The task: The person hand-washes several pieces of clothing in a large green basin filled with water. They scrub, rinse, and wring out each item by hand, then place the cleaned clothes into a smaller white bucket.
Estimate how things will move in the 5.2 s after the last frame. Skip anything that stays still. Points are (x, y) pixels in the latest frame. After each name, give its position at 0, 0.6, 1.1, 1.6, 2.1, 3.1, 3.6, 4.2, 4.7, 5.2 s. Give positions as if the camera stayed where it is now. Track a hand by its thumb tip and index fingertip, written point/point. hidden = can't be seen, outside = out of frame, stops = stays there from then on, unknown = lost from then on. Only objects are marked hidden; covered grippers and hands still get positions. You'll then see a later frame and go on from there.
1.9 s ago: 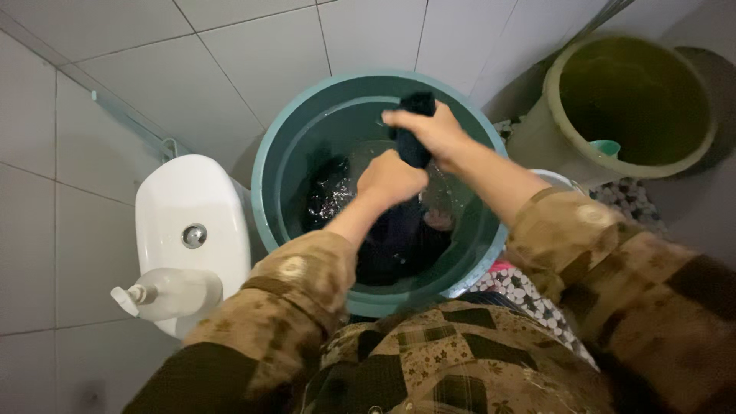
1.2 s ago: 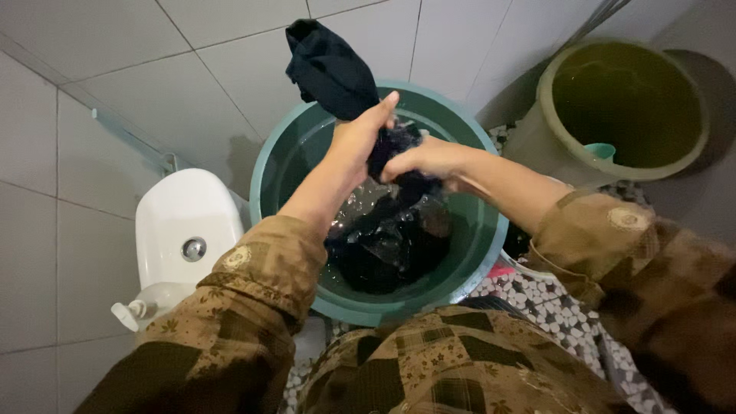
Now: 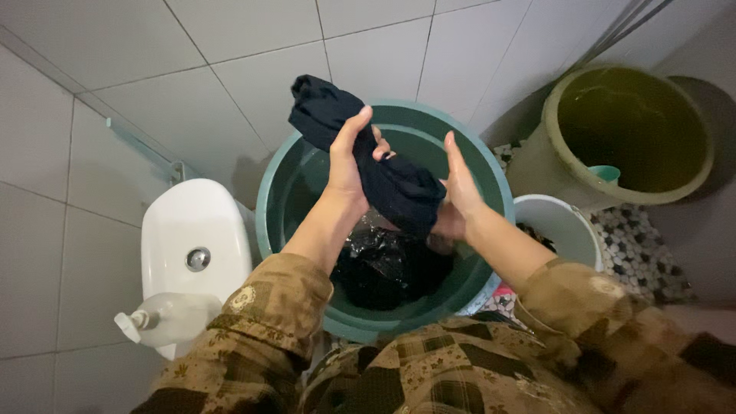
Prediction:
navy blue garment: (374, 163) (392, 170) (373, 159) (385, 123) (377, 132) (420, 196) (418, 209) (445, 193) (610, 248) (590, 239)
left hand: (365, 111)/(369, 137) (393, 144)/(414, 165) (394, 147)/(402, 137) (433, 114)/(414, 138) (401, 140)/(391, 148) (453, 180)/(437, 182) (433, 226)/(412, 224) (442, 218)/(425, 203) (577, 238)/(575, 241) (525, 264)/(519, 268)
right hand: (454, 133)/(388, 164) (414, 174)/(402, 170) (389, 210)/(388, 188) (387, 195)/(377, 186) (380, 190)/(396, 178) (431, 86)/(423, 97) (408, 178)/(415, 164) (454, 159)/(454, 157) (561, 265)/(584, 244) (566, 265)/(585, 230)

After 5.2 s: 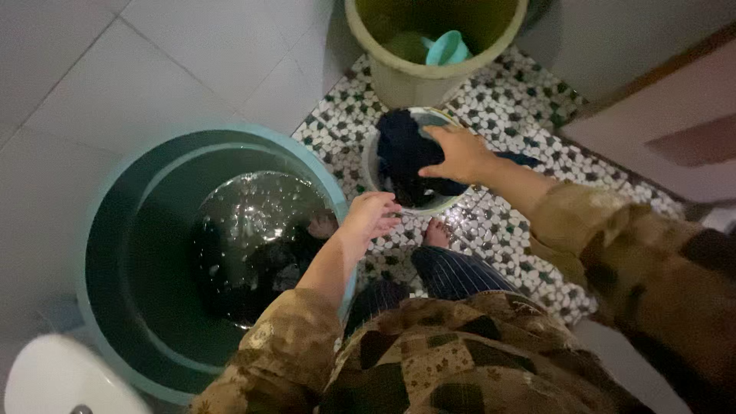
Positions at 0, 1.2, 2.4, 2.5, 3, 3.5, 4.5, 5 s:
navy blue garment: (408, 155) outside stops
black garment: (274, 270) (268, 271) (184, 302) (170, 310) (130, 301) (105, 318) (228, 255) (222, 244)
left hand: (390, 196)/(392, 199) (300, 307)/(256, 277) (249, 290)/(172, 267) (223, 282)/(194, 254) (105, 272)/(134, 256) outside/(54, 254) (160, 276)/(96, 286) (239, 254)/(240, 258)
right hand: (424, 174)/(425, 128) (323, 290)/(281, 269) (210, 274)/(182, 261) (188, 290)/(153, 273) (207, 300)/(166, 200) (175, 257)/(160, 230) (237, 172)/(238, 179) (193, 182)/(196, 188)

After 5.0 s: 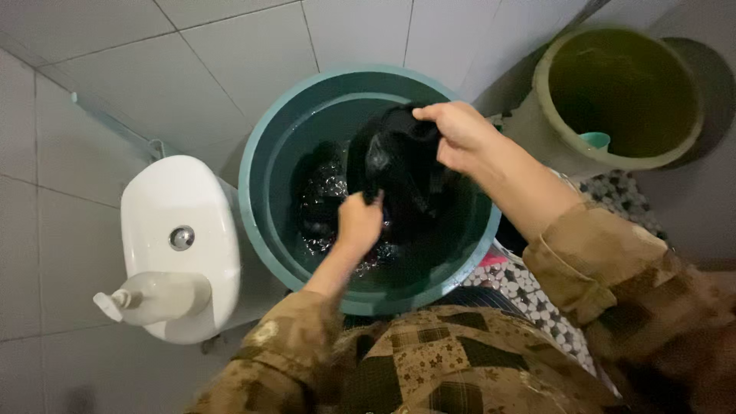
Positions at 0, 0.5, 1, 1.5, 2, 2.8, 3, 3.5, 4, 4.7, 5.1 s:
black garment: (400, 173) (373, 183) (380, 174) (394, 196) (380, 202) (360, 198) (361, 202) (380, 197) (379, 210) (366, 199) (371, 192)
left hand: (381, 191)/(372, 196) (329, 145)/(334, 150) (325, 146)/(346, 147) (302, 150)/(346, 183) (362, 181)/(365, 176) (227, 143)/(237, 144) (226, 151)/(239, 154) (302, 191)/(315, 180) (286, 216)/(258, 218) (250, 169)/(249, 163) (289, 179)/(287, 161)
right hand: (415, 112)/(405, 119) (396, 217)/(417, 185) (408, 179)/(404, 170) (394, 148)/(398, 154) (386, 193)/(389, 162) (471, 179)/(476, 169) (473, 158)/(472, 156) (470, 122)/(459, 114) (484, 153)/(486, 121) (491, 137)/(482, 118) (462, 165)/(462, 152)

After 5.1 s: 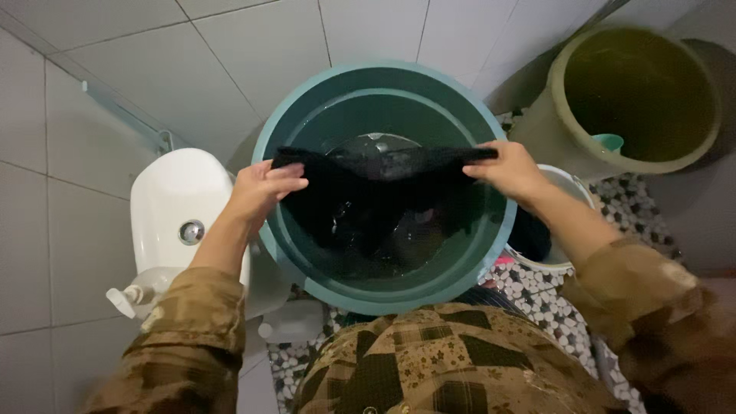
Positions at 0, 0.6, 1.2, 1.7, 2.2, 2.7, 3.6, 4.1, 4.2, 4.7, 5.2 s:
black garment: (379, 193) (386, 193) (396, 187) (403, 195) (390, 192) (407, 177) (426, 189) (414, 182) (406, 169) (379, 143) (403, 159)
left hand: (298, 178)/(297, 160) (268, 142)/(276, 145) (368, 181)/(364, 175) (371, 158)/(395, 164) (401, 199)/(398, 175) (420, 180)/(401, 141) (456, 194)/(447, 184) (426, 182)/(432, 169) (415, 145)/(426, 150) (386, 106)/(380, 104) (379, 157)/(400, 151)
right hand: (471, 169)/(471, 156) (492, 130)/(486, 142) (440, 134)/(438, 139) (398, 176)/(400, 161) (407, 176)/(386, 157) (379, 156)/(410, 118) (392, 148)/(399, 133) (399, 122)/(388, 106) (427, 116)/(387, 116) (375, 186)/(384, 173) (391, 141)/(382, 141)

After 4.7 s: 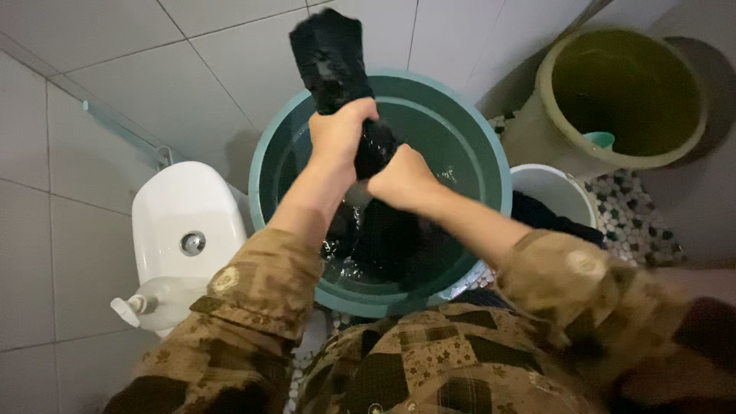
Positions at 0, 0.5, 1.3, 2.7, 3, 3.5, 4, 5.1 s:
black garment: (368, 144) (392, 157) (404, 176) (392, 162) (338, 159) (293, 173) (338, 164) (389, 140)
left hand: (373, 107)/(366, 105) (368, 156)/(389, 150) (430, 199)/(430, 195) (405, 185)/(394, 168) (331, 114)/(317, 89) (268, 107)/(251, 102) (299, 90)/(312, 92) (369, 91)/(375, 81)
right hand: (366, 186)/(375, 173) (379, 140)/(370, 141) (372, 129)/(371, 131) (387, 94)/(376, 95) (414, 111)/(399, 120) (407, 176)/(405, 180) (362, 161)/(356, 128) (414, 138)/(426, 88)

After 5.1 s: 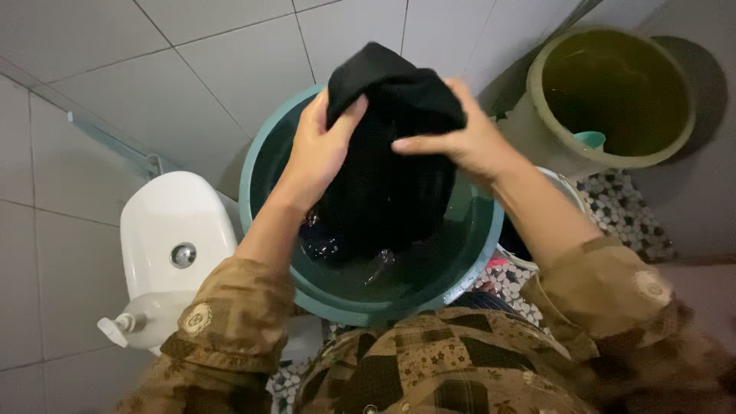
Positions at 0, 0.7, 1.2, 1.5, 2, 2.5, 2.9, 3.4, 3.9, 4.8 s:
black garment: (385, 149) (399, 140) (396, 165) (387, 162) (379, 172) (397, 164) (389, 169) (385, 149) (382, 81) (371, 111)
left hand: (363, 102)/(370, 92) (420, 162)/(421, 125) (425, 157)/(421, 156) (411, 174)/(389, 174) (394, 163)/(393, 163) (389, 149)/(421, 156) (417, 145)/(403, 148) (404, 137)/(395, 132) (385, 36)/(385, 31) (351, 46)/(364, 43)
right hand: (409, 147)/(421, 97) (390, 51)/(375, 65) (385, 46)/(391, 40) (386, 107)/(388, 90) (397, 50)/(384, 57) outside (363, 58)/(380, 56) (360, 28)/(370, 26) (348, 152)/(450, 70) (405, 155)/(363, 144)

